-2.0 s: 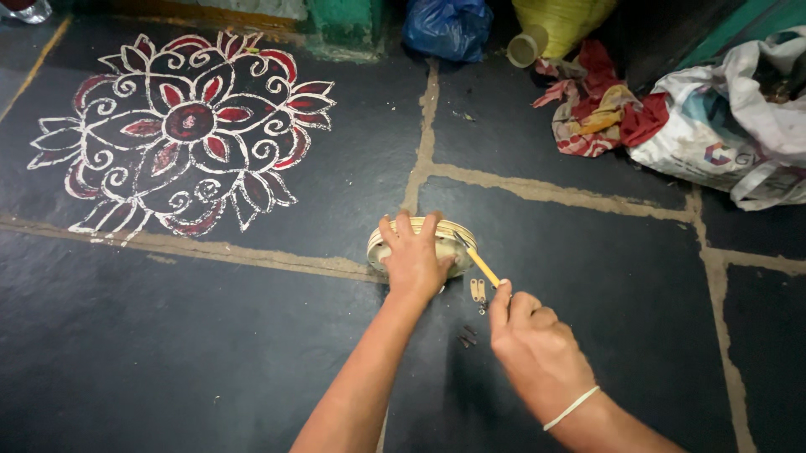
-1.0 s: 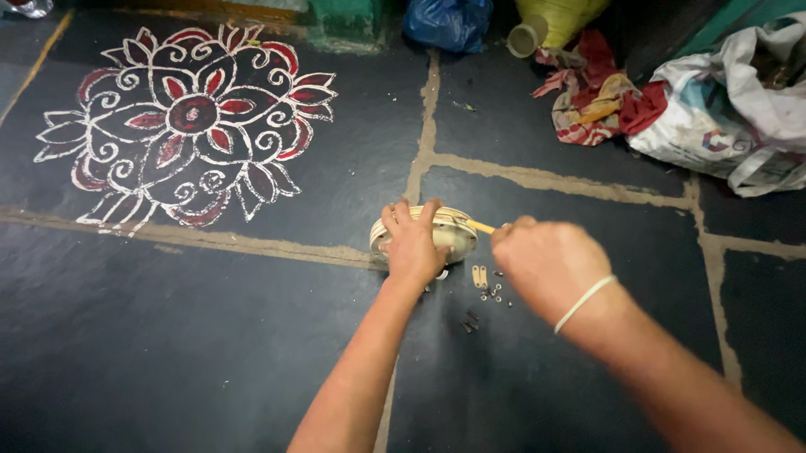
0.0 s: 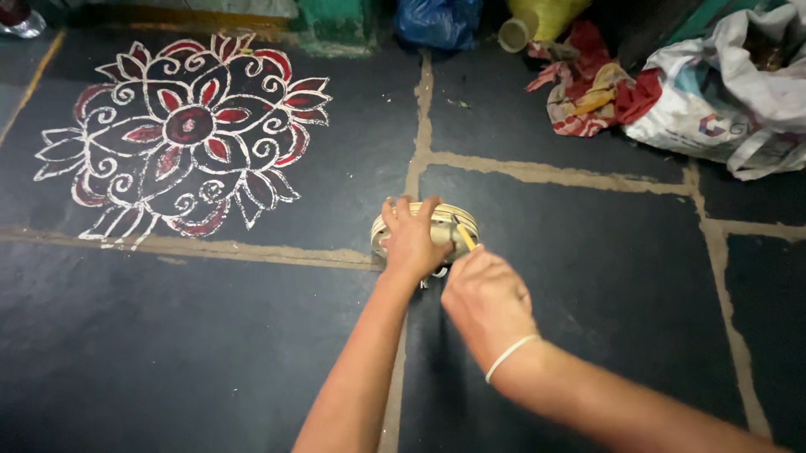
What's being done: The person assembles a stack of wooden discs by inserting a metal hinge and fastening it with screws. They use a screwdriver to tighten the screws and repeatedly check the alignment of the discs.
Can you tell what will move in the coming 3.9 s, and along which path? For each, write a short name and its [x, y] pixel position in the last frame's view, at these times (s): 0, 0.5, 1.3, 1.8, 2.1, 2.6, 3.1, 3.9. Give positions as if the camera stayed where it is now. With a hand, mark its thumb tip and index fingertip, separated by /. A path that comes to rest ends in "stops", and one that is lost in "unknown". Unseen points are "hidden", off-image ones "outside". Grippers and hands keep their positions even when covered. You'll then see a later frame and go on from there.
round cream fan motor housing: [426, 234] [426, 238] [426, 257] [425, 255] [424, 256] [425, 253] [422, 238] [430, 236]
yellow and green screwdriver: [471, 244] [482, 244] [498, 244] [495, 239] [497, 237] [504, 234] [463, 252] [483, 229]
left hand: [451, 250]/[439, 201] [456, 252]/[450, 209] [444, 287]/[441, 237] [447, 283]/[430, 235] [445, 284]/[431, 234] [451, 270]/[431, 228] [458, 236]/[425, 205] [467, 245]/[445, 207]
right hand: [489, 271]/[492, 250] [481, 267]/[481, 262] [517, 250]/[508, 237] [512, 248]/[515, 237] [516, 241]/[515, 236] [520, 241]/[513, 234] [489, 280]/[486, 260] [515, 251]/[514, 245]

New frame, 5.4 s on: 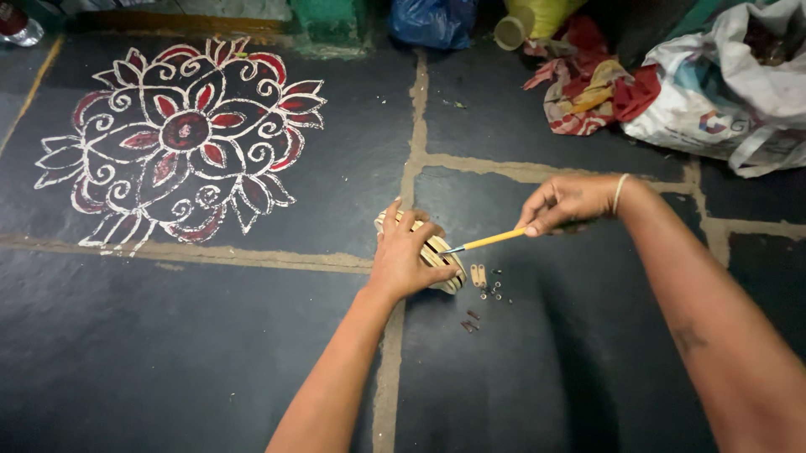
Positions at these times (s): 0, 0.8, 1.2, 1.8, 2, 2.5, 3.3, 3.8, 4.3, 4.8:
round cream fan motor housing: [423, 253] [424, 246] [430, 250] [427, 252] [430, 255] [425, 250] [394, 239] [381, 239] [384, 237] [378, 262]
yellow and green screwdriver: [506, 235] [482, 244] [504, 239] [508, 243] [513, 248] [573, 283] [486, 267] [451, 261] [447, 232] [447, 251]
left hand: [453, 275]/[441, 236] [462, 261]/[439, 222] [469, 276]/[456, 233] [453, 287]/[448, 241] [457, 282]/[449, 239] [451, 257]/[429, 221] [392, 219]/[371, 214] [398, 204]/[391, 213] [394, 197]/[387, 209] [379, 225]/[376, 243]
right hand: [530, 235]/[524, 240] [509, 265]/[505, 255] [531, 240]/[529, 231] [534, 242]/[530, 248] [534, 249]/[528, 252] [601, 311]/[600, 284] [514, 298]/[507, 268] [487, 297]/[476, 267] [478, 263]/[479, 249] [466, 258]/[462, 249]

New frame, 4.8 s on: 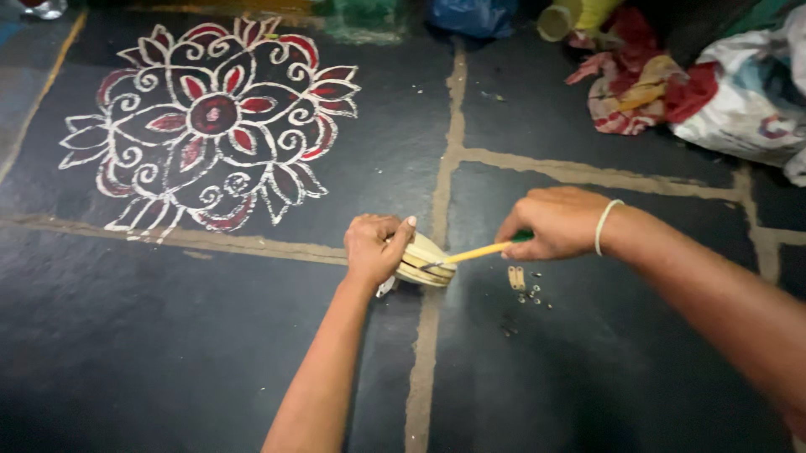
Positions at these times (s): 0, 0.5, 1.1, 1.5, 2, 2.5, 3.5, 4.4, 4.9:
round cream fan motor housing: [411, 258] [409, 255] [386, 239] [379, 238] [407, 260] [398, 240] [425, 218] [432, 204] [433, 240]
yellow and green screwdriver: [487, 250] [480, 236] [513, 267] [518, 290] [523, 272] [511, 283] [482, 248] [465, 209] [483, 226]
left hand: [414, 221]/[408, 238] [404, 219]/[399, 234] [398, 221]/[381, 214] [418, 238]/[396, 209] [416, 268]/[406, 238] [394, 219]/[407, 201] [413, 242]/[432, 198] [439, 219]/[445, 177] [424, 267]/[454, 229]
right hand: [508, 259]/[502, 249] [502, 241]/[501, 232] [537, 293]/[534, 269] [537, 311]/[537, 290] [547, 303]/[551, 276] [536, 312]/[538, 291] [506, 288]/[506, 251] [485, 240]/[490, 219] [514, 229]/[517, 223]

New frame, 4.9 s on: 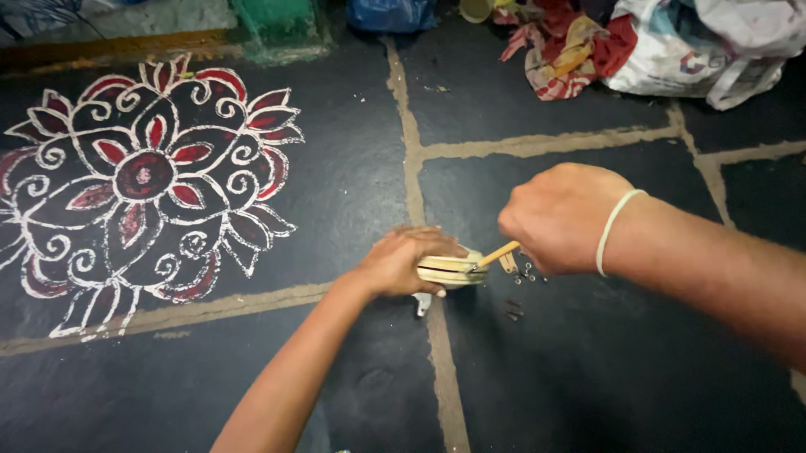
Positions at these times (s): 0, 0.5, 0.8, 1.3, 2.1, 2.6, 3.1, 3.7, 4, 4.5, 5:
round cream fan motor housing: [441, 267] [434, 266] [434, 258] [427, 263] [413, 250] [408, 248] [404, 243] [381, 250] [380, 246] [374, 239] [371, 241]
yellow and green screwdriver: [504, 250] [490, 233] [483, 214] [494, 274] [527, 303] [516, 292] [482, 284] [457, 247] [451, 228] [476, 274] [473, 281]
left hand: [439, 296]/[460, 250] [432, 256]/[427, 232] [434, 258]/[422, 232] [425, 258]/[413, 237] [391, 235]/[389, 226] [379, 234]/[380, 225] [396, 223]/[390, 221] [377, 225]/[376, 227] [387, 241]/[370, 222] [374, 228]/[357, 218] [363, 228]/[349, 218]
right hand: [538, 247]/[538, 239] [518, 225]/[510, 218] [508, 202]/[505, 199] [522, 295]/[520, 279] [553, 337]/[554, 307] [537, 324]/[543, 297] [514, 311]/[517, 297] [483, 249]/[476, 242] [473, 226]/[471, 216] [497, 292]/[499, 269] [495, 304]/[499, 279]

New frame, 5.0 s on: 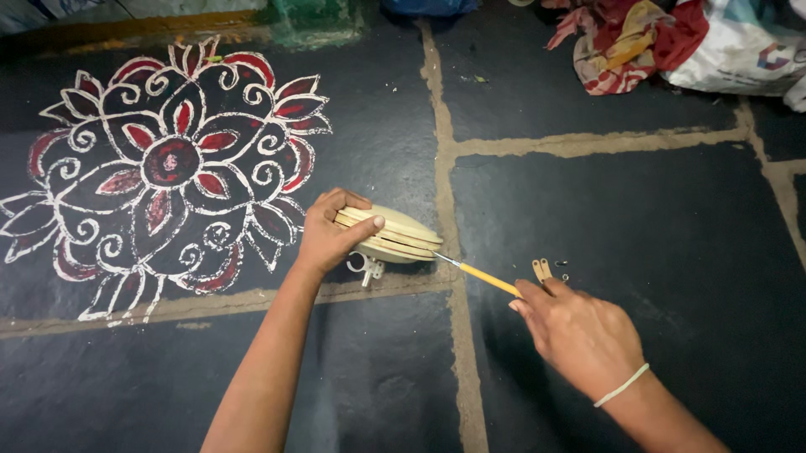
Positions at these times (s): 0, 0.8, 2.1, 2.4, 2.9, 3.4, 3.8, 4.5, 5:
round cream fan motor housing: [388, 235] [376, 227] [414, 257] [409, 240] [397, 249] [404, 250] [409, 247] [390, 270] [384, 261]
yellow and green screwdriver: [494, 282] [466, 251] [501, 272] [481, 290] [503, 288] [489, 276] [487, 264] [469, 276] [457, 277]
left hand: [380, 221]/[367, 211] [362, 193]/[357, 199] [420, 214]/[402, 229] [395, 196]/[390, 204] [387, 217]/[378, 217] [397, 216]/[394, 212] [400, 215]/[402, 212] [392, 244]/[378, 244] [398, 244]/[384, 245]
right hand: [517, 306]/[521, 281] [491, 261]/[503, 255] [526, 288]/[521, 269] [517, 318]/[503, 289] [532, 320]/[522, 280] [516, 316]/[508, 277] [528, 304]/[508, 264] [502, 280]/[480, 269] [488, 296]/[480, 279]

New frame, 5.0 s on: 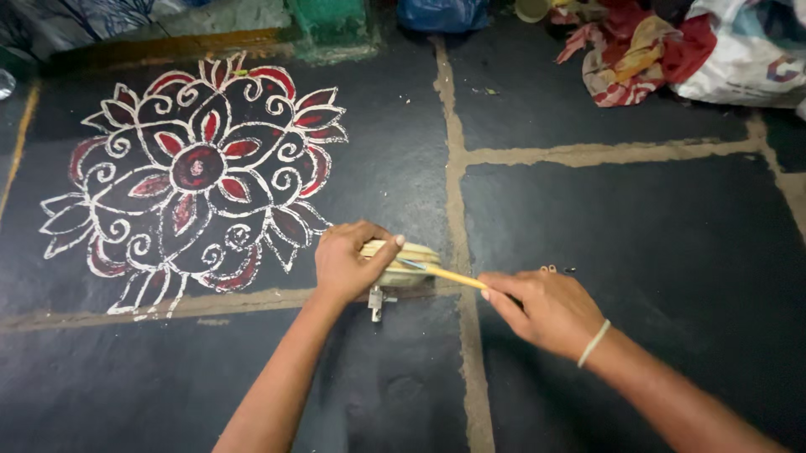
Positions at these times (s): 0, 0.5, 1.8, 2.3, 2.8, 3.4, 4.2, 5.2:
round cream fan motor housing: [389, 262] [376, 265] [358, 270] [364, 256] [422, 304] [424, 294] [399, 315] [385, 303]
yellow and green screwdriver: [460, 278] [492, 302] [443, 289] [457, 297] [494, 330] [497, 326] [466, 326] [509, 356]
left hand: [403, 245]/[389, 246] [372, 241]/[364, 240] [357, 238]/[346, 242] [406, 250]/[383, 246] [424, 249]/[408, 262] [441, 285]/[422, 259] [398, 317]/[390, 282] [374, 310]/[369, 278]
right hand: [490, 297]/[482, 281] [517, 327]/[513, 300] [471, 290]/[462, 275] [484, 311]/[486, 302] [521, 359]/[524, 334] [531, 358]/[535, 344] [496, 331]/[488, 319] [540, 382]/[538, 356]

